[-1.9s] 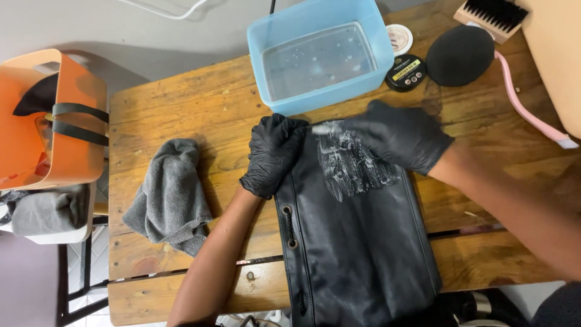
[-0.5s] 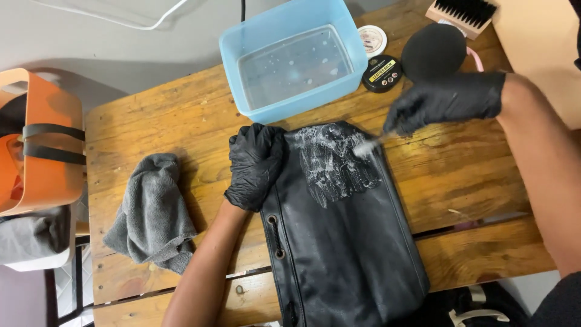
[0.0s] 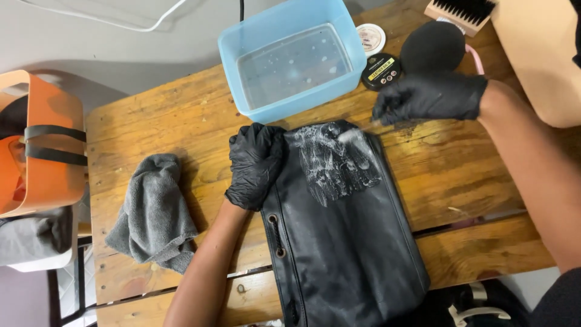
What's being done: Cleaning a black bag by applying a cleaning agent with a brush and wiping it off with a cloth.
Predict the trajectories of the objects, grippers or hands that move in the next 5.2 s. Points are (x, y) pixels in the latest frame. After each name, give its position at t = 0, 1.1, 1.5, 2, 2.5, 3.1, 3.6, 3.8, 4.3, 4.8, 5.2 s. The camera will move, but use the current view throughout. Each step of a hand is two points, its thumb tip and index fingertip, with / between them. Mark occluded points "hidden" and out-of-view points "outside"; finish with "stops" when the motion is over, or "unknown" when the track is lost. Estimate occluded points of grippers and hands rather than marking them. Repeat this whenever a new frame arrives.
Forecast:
small clear-handled toothbrush: (365, 130) (360, 125) (364, 118) (372, 125) (365, 112) (383, 141) (364, 121) (357, 120) (350, 132) (342, 127) (331, 135)
right hand: (383, 120)/(373, 118) (383, 118)/(372, 120) (385, 112)/(375, 118) (397, 112)/(384, 119) (387, 88)/(373, 95) (400, 131)/(395, 137) (387, 114)/(376, 118) (376, 114)/(367, 120) (359, 134)/(348, 117) (352, 132)/(342, 114) (347, 135)/(338, 121)

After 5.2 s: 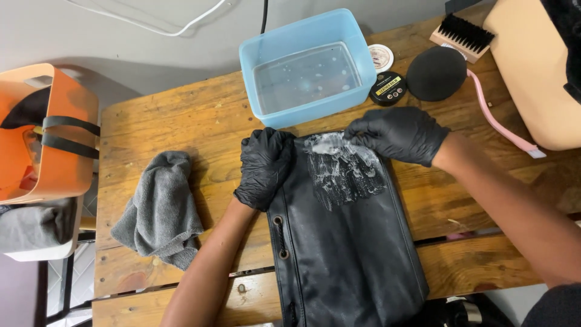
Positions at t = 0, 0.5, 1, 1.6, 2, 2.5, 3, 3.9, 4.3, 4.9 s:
small clear-handled toothbrush: (340, 144) (336, 137) (376, 137) (391, 168) (390, 170) (389, 169) (388, 166) (353, 76) (394, 176) (391, 178)
right hand: (355, 144)/(347, 131) (348, 140)/(349, 128) (400, 131)/(387, 129) (403, 159)/(400, 164) (399, 155)/(398, 163) (401, 151)/(396, 157) (399, 156)/(405, 160) (365, 79)/(364, 76) (411, 173)/(426, 182) (415, 168)/(400, 178)

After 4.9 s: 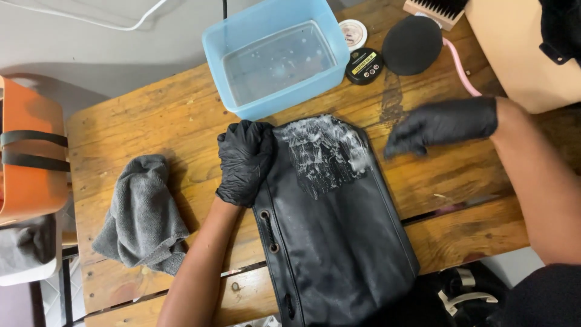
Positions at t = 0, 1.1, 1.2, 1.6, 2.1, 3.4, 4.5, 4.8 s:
small clear-handled toothbrush: (377, 158) (365, 167) (356, 157) (347, 145) (365, 143) (371, 165) (343, 155) (341, 162)
right hand: (399, 146)/(385, 156) (377, 148)/(379, 151) (374, 150)/(375, 149) (367, 142)/(366, 139) (383, 139)/(392, 138) (384, 149)/(375, 151) (364, 153)/(354, 148) (359, 157)/(352, 148)

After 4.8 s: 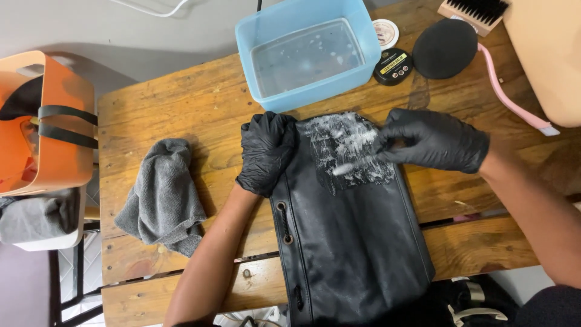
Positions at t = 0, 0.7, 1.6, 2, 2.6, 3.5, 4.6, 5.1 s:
small clear-handled toothbrush: (362, 162) (358, 154) (348, 150) (369, 162) (404, 164) (402, 168) (360, 180) (345, 160)
right hand: (381, 157)/(374, 148) (376, 146)/(373, 133) (366, 161)/(362, 145) (387, 163)/(380, 155) (421, 149)/(417, 144) (415, 151)/(409, 153) (373, 170)/(370, 157) (362, 166)/(359, 154)

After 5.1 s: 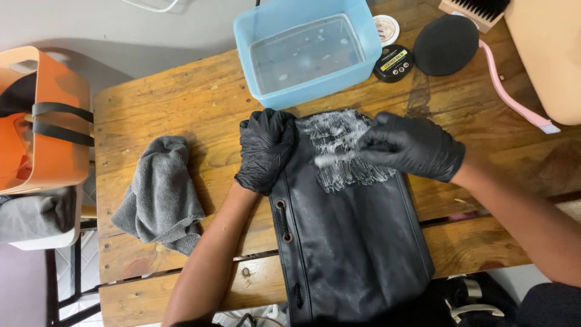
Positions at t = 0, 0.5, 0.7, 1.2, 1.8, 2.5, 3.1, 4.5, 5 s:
small clear-handled toothbrush: (345, 156) (345, 160) (362, 153) (379, 171) (394, 137) (386, 141) (366, 122) (336, 134) (350, 132)
right hand: (362, 163)/(359, 150) (365, 167)/(358, 149) (381, 162)/(372, 146) (391, 157)/(393, 153) (416, 139)/(414, 133) (402, 131)/(402, 130) (381, 132)/(384, 118) (348, 130)/(342, 109) (361, 128)/(362, 119)

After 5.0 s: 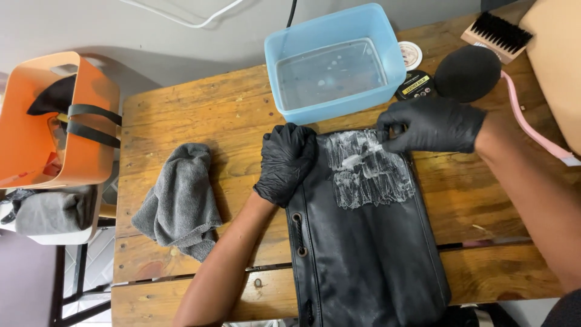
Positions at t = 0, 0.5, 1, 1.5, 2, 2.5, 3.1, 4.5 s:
small clear-handled toothbrush: (369, 153) (359, 133) (382, 132) (363, 160) (356, 167) (364, 173) (379, 144) (407, 130)
left hand: (312, 140)/(310, 137) (314, 142)/(309, 138) (313, 140)/(310, 138) (315, 140)/(310, 136) (314, 139)/(311, 136) (313, 140)/(310, 136) (315, 140)/(311, 137) (255, 157)/(226, 141)
right hand: (381, 149)/(382, 141) (367, 142)/(367, 126) (390, 135)/(389, 121) (376, 155)/(373, 141) (368, 165)/(364, 151) (378, 171)/(372, 159) (396, 152)/(392, 143) (412, 131)/(428, 151)

